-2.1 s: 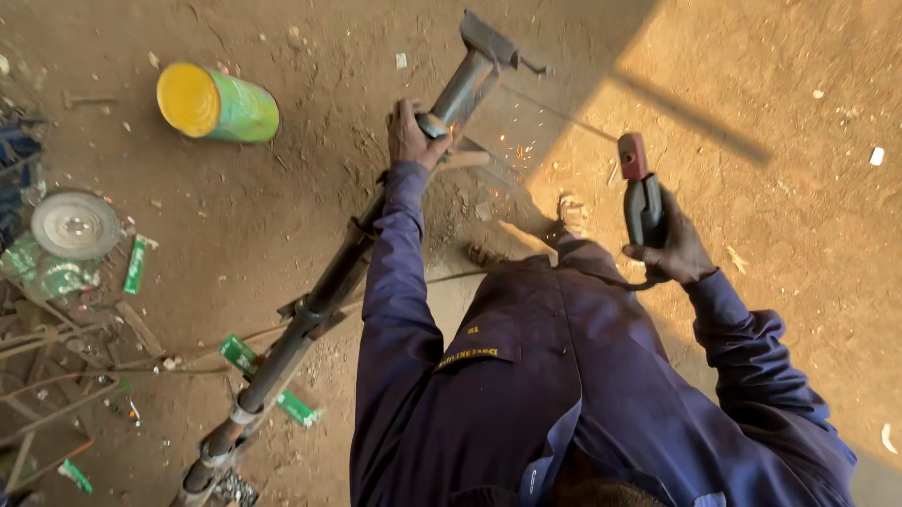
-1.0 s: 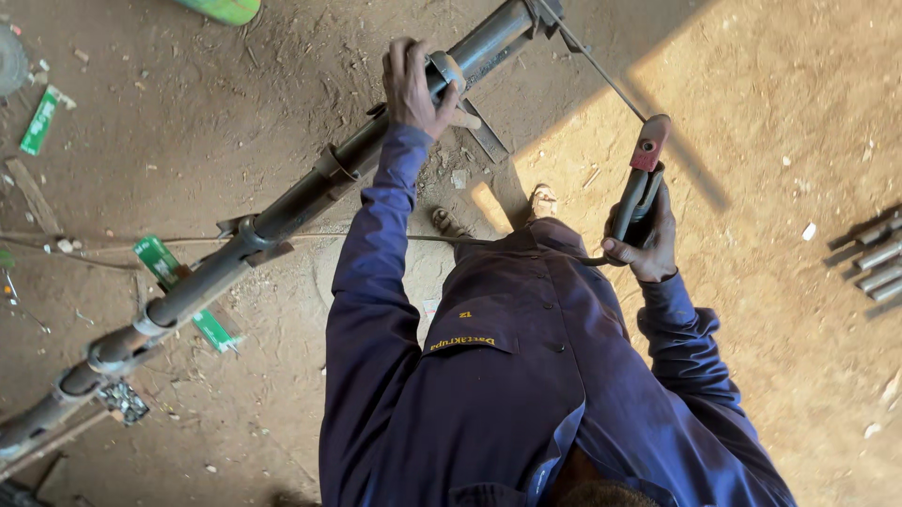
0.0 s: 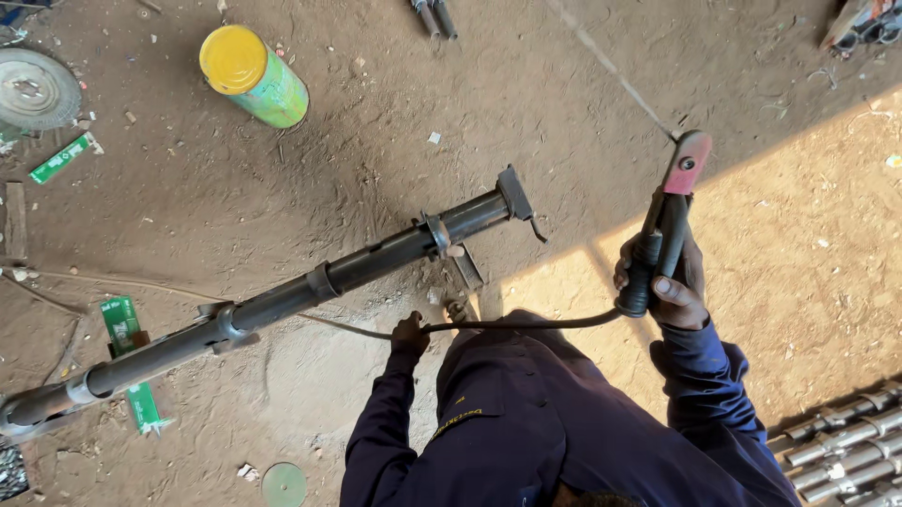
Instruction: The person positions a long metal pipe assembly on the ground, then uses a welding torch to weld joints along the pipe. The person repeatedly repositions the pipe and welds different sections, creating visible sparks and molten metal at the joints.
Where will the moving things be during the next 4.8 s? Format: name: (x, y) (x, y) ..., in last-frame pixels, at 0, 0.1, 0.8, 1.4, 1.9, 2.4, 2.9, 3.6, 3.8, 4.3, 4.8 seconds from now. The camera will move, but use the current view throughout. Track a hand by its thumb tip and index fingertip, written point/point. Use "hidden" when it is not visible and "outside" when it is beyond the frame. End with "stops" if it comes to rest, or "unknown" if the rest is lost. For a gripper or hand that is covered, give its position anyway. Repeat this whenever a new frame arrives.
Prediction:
welding electrode holder: (665, 218) (653, 200) (590, 123) (637, 131) (593, 106) (570, 74) (547, 109) (545, 118) stops
welding cable: (451, 327) (456, 327) (477, 356) (467, 354) (487, 343) (564, 269) (561, 277) (563, 285) stops
left hand: (434, 321)/(423, 311) (441, 323)/(426, 307) (505, 329)/(475, 312) (492, 332)/(462, 309) (513, 319)/(476, 302) (544, 292)/(501, 279) (534, 287)/(507, 272) (544, 298)/(512, 283) stops
right hand: (655, 282)/(647, 221) (646, 256)/(644, 198) (620, 161)/(599, 105) (657, 175)/(635, 116) (622, 144)/(587, 88) (610, 98)/(552, 71) (587, 121)/(531, 100) (585, 130)/(529, 111) stops

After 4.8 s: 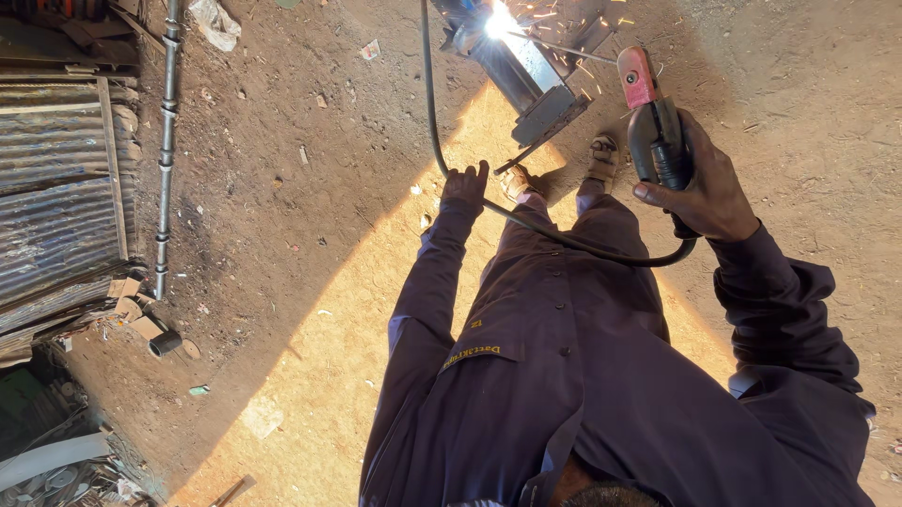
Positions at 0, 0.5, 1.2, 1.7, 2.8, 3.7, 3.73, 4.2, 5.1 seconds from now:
welding electrode holder: (654, 132) (661, 140) (646, 139) (645, 132) (649, 125) (648, 121) (648, 122) (674, 121) (695, 117)
welding cable: (493, 206) (509, 205) (516, 204) (515, 205) (518, 205) (518, 205) (518, 206) (517, 206) (530, 179)
left hand: (483, 193)/(486, 155) (497, 193)/(497, 151) (500, 191)/(501, 152) (499, 184)/(500, 156) (503, 182)/(504, 148) (503, 188)/(503, 152) (503, 189)/(503, 152) (500, 184)/(501, 152) (514, 154)/(518, 123)
right hand: (635, 192)/(670, 108) (636, 207)/(684, 110) (627, 205)/(669, 107) (625, 199)/(665, 102) (625, 189)/(671, 93) (627, 185)/(671, 90) (627, 185)/(670, 90) (645, 184)/(700, 97) (656, 186)/(710, 88)

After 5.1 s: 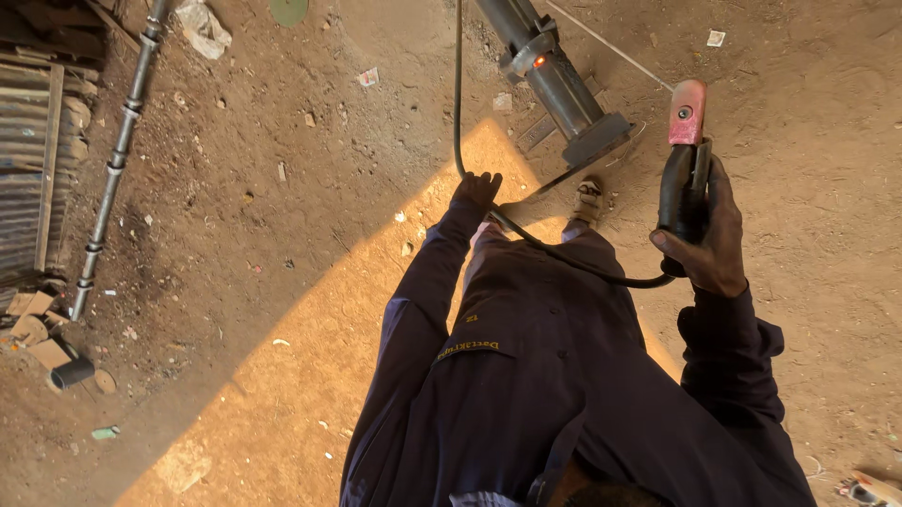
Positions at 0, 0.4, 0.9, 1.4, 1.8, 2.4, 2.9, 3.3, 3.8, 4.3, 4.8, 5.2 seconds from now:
welding electrode holder: (684, 176) (581, 139) (466, 101) outside outside outside (357, 42) (362, 102) (354, 153) (327, 157) (374, 163) (378, 150)
welding cable: (505, 218) (430, 38) stops
left hand: (500, 192)/(507, 164) (461, 198)/(456, 163) (357, 220)/(333, 204) (313, 75)/(287, 54) outside outside outside outside outside (531, 31)/(535, 20) (540, 15)/(546, 8) (543, 10)/(547, 2)
right hand: (649, 233)/(695, 152) (530, 176)/(591, 123) (452, 135)/(471, 66) (379, 33)/outside (375, 13)/outside (316, 4)/outside (320, 23)/(380, 59) (345, 61)/(383, 120) (344, 118)/(362, 165) (317, 112)/(334, 167) (349, 122)/(382, 178) (345, 111)/(388, 167)

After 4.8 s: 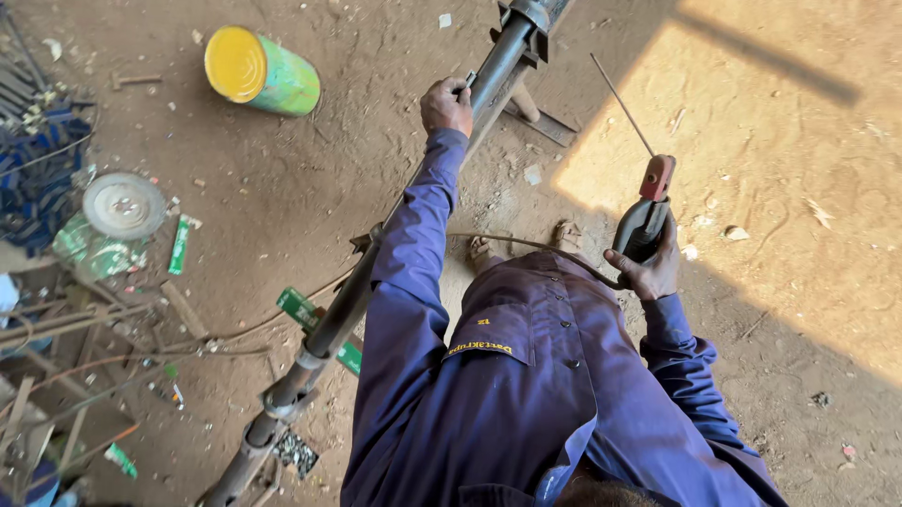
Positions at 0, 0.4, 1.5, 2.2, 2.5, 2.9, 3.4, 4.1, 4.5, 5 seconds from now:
welding electrode holder: (645, 215) (628, 216) (519, 229) (500, 222) (498, 218) (503, 212) (497, 215) (494, 215) (493, 213) (496, 201)
left hand: (470, 82)/(464, 77) (466, 80)/(461, 76) (386, 230)/(368, 217) (394, 233)/(377, 217) (397, 232)/(379, 217) (401, 226)/(382, 210) (400, 232)/(385, 216) (400, 233)/(385, 218) (398, 235)/(380, 218) (408, 220)/(392, 204)
right hand: (606, 254)/(662, 206) (595, 259)/(645, 205) (478, 270)/(553, 222) (461, 260)/(534, 218) (463, 256)/(530, 212) (465, 248)/(535, 204) (457, 252)/(528, 210) (458, 252)/(525, 209) (457, 247)/(524, 205) (456, 240)/(530, 196)

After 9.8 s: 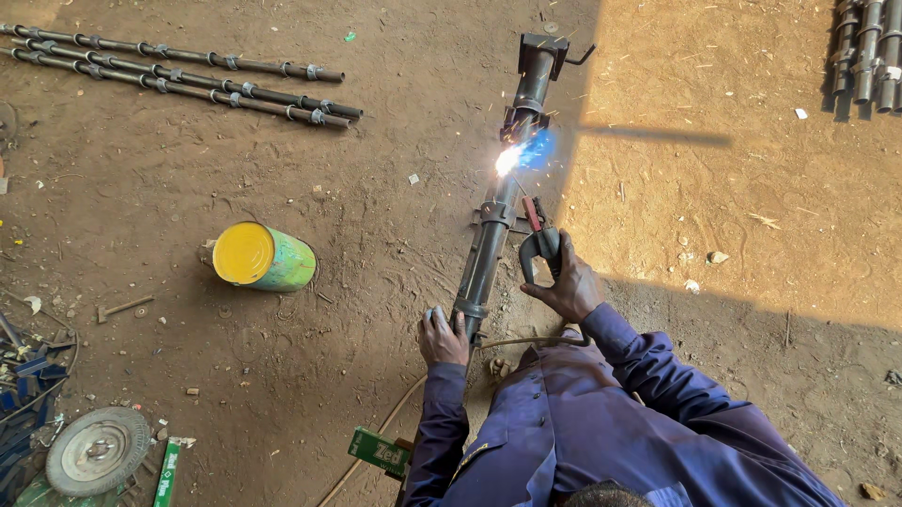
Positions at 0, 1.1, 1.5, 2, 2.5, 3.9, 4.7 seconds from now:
welding electrode holder: (543, 244) (593, 264) (608, 247) (650, 236) (618, 245) (599, 298) (600, 295)
long metal pipe with collars: (474, 292) (474, 292) (474, 292) (485, 317) (460, 372) (450, 400) (439, 412)
small metal lug: hidden (496, 168) (489, 173) (480, 180) hidden hidden hidden
left hand: (458, 312)/(435, 305) (448, 325)/(424, 318) (475, 284)/(443, 268) (495, 209)/(457, 187) (439, 326)/(406, 321) (466, 350)/(422, 326) (468, 344)/(432, 325)
right hand: (524, 288)/(567, 227) (566, 315)/(614, 254) (587, 290)/(624, 243) (639, 277)/(661, 226) (642, 287)/(622, 233) (631, 333)/(590, 278) (629, 335)/(595, 277)

